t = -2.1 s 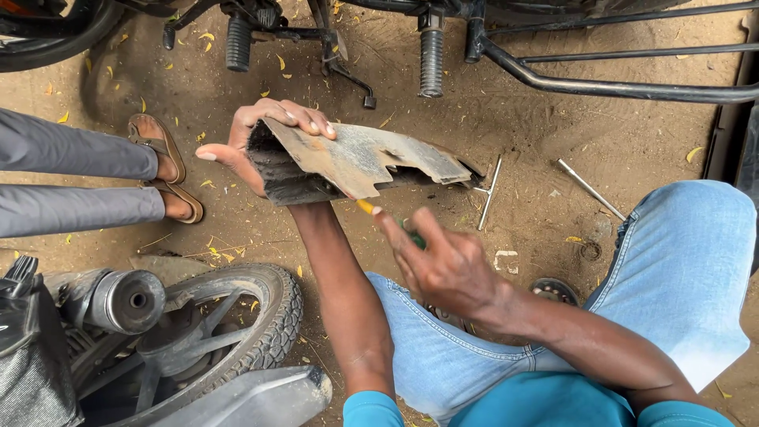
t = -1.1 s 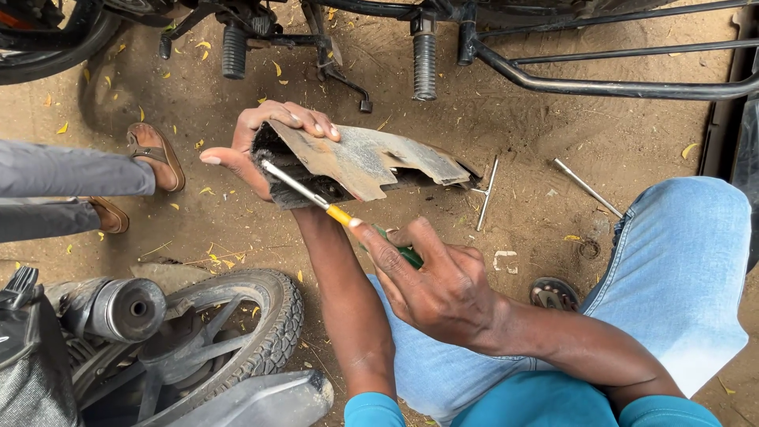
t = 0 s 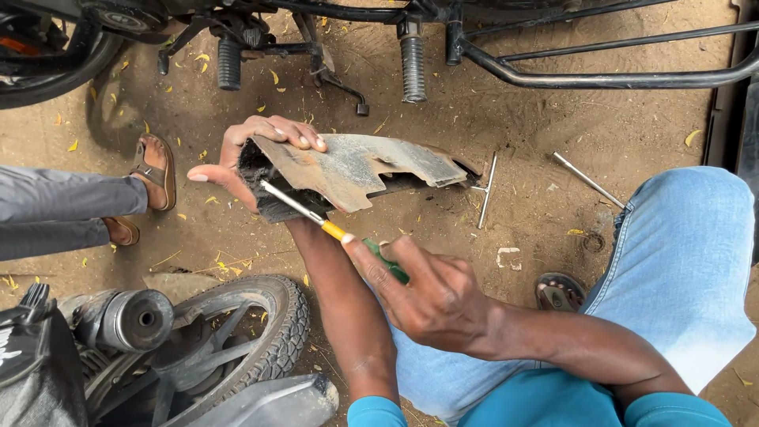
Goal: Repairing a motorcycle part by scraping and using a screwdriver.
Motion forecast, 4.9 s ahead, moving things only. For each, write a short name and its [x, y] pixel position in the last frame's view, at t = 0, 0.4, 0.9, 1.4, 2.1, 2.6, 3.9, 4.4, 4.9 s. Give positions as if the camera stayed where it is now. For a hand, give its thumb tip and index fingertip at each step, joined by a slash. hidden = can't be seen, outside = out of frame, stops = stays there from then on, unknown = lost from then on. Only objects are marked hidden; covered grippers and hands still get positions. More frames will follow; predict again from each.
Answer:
dusty metal chain guard: [347, 172] [347, 175] [347, 171] [348, 170] [344, 170] [344, 167] [324, 162] [328, 168] [323, 169]
green and yellow screwdriver: [336, 232] [369, 219] [342, 220] [325, 217] [339, 213] [351, 196] [436, 215] [429, 227] [425, 202]
left hand: [189, 181]/[272, 139] [187, 180]/[271, 140] [189, 183]/[272, 139] [191, 178]/[274, 138] [187, 187]/[272, 136] [198, 178]/[282, 127] [182, 173]/[256, 118] [191, 177]/[259, 124] [192, 181]/[258, 125]
right hand: [378, 273]/[352, 239] [395, 255]/[375, 217] [384, 260]/[362, 226] [368, 263]/[342, 222] [377, 245]/[356, 215] [389, 232]/[368, 206] [455, 230]/[431, 226] [442, 238]/[423, 238] [437, 224]/[434, 210]

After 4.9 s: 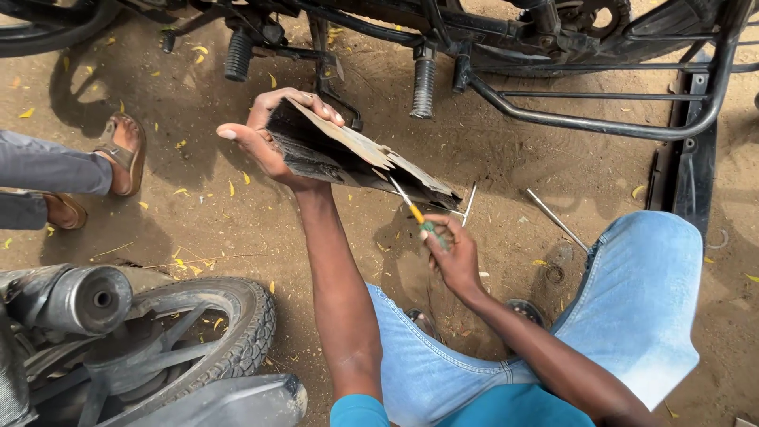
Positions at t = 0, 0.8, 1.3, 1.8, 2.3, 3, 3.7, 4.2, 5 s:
dusty metal chain guard: [352, 154] [346, 159] [350, 144] [345, 142] [344, 146] [352, 157] [354, 162] [361, 166] [364, 173]
green and yellow screwdriver: [417, 215] [431, 241] [392, 185] [373, 172] [377, 172] [381, 182] [394, 192] [390, 204] [382, 217]
left hand: [223, 142]/[299, 103] [217, 142]/[297, 109] [242, 128]/[326, 98] [247, 131]/[329, 100] [241, 135]/[326, 99] [229, 141]/[309, 109] [206, 147]/[286, 113] [205, 149]/[287, 119] [202, 158]/[285, 128]
right hand: [427, 236]/[424, 224] [435, 262]/[439, 246] [415, 215]/[411, 191] [396, 203]/[391, 177] [404, 204]/[399, 175] [404, 212]/[396, 186] [408, 218]/[401, 193] [409, 234]/[406, 202] [400, 246]/[397, 216]

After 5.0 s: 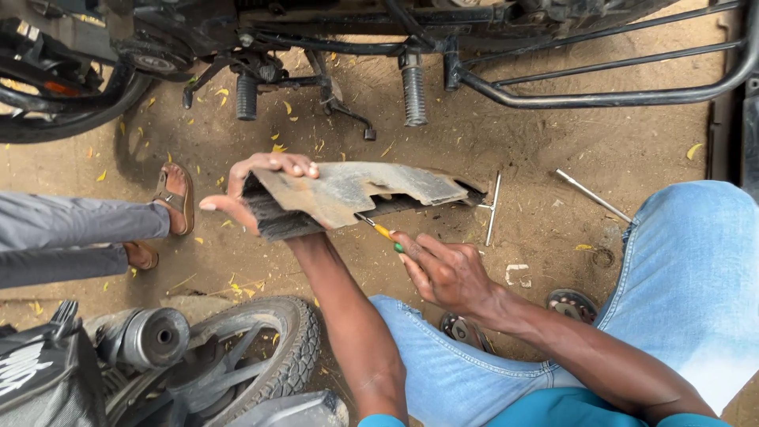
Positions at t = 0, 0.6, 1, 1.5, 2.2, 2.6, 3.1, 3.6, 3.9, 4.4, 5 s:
green and yellow screwdriver: [383, 231] [373, 230] [394, 219] [377, 229] [363, 234] [385, 215] [373, 233] [389, 216] [370, 233] [383, 223] [392, 217]
right hand: [406, 257]/[397, 229] [397, 256]/[385, 229] [416, 243]/[406, 217] [403, 261]/[390, 235] [394, 258]/[380, 230] [413, 243]/[398, 219] [392, 253]/[380, 224] [414, 240]/[403, 210] [392, 257]/[381, 229] [405, 250]/[393, 219] [417, 246]/[403, 222]

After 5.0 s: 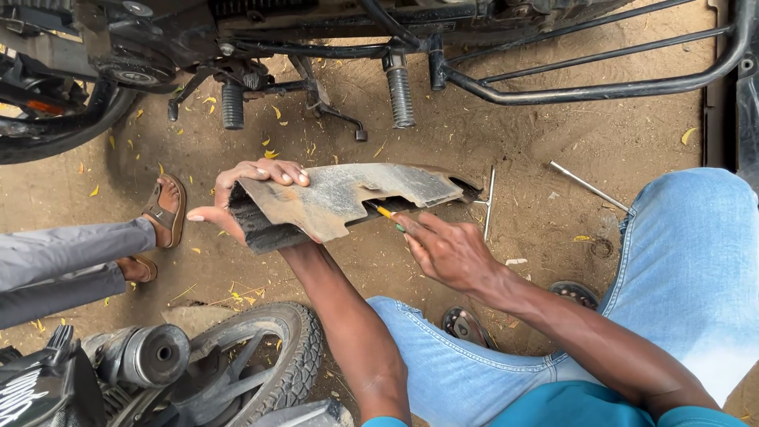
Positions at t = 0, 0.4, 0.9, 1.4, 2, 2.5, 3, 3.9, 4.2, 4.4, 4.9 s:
green and yellow screwdriver: [387, 213] [369, 235] [382, 227] [398, 218] [392, 218] [388, 214] [366, 227] [384, 220] [368, 226] [386, 209] [381, 226]
right hand: [413, 241]/[398, 217] [402, 269]/[383, 240] [413, 251]/[399, 228] [423, 245]/[410, 220] [419, 242]/[405, 218] [416, 239]/[399, 213] [387, 260]/[374, 234] [408, 239]/[392, 213] [388, 247]/[376, 220] [410, 233]/[396, 210] [409, 250]/[395, 227]

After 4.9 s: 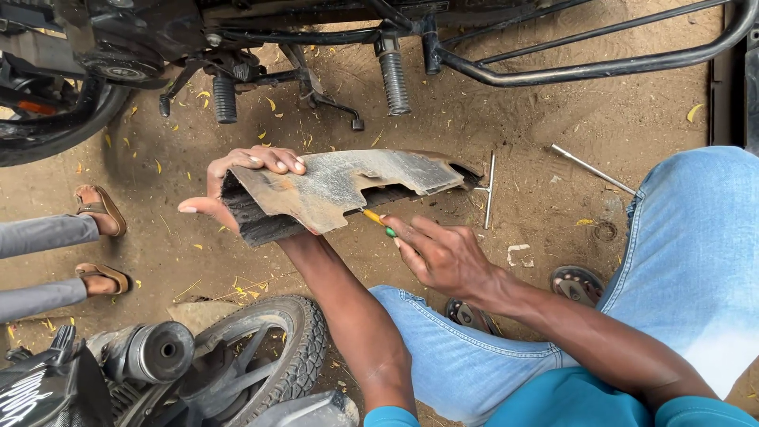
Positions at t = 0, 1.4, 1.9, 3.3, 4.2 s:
green and yellow screwdriver: [375, 218] [391, 199] [397, 195] [402, 202] [377, 237]
right hand: [404, 241]/[390, 219] [409, 226]/[397, 203] [412, 222]/[406, 196] [423, 226]/[410, 203] [411, 269]/[393, 235]

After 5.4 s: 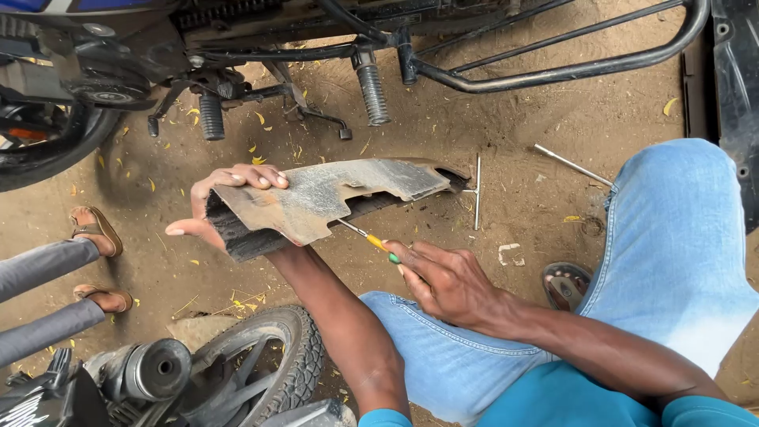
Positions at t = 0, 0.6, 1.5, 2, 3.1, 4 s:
green and yellow screwdriver: [377, 243] [380, 247] [379, 257] [381, 260] [387, 256] [413, 256]
right hand: [407, 270]/[388, 236] [412, 273]/[393, 241] [410, 286]/[390, 250] [412, 289]/[391, 254] [419, 283]/[401, 250] [436, 271]/[411, 271]

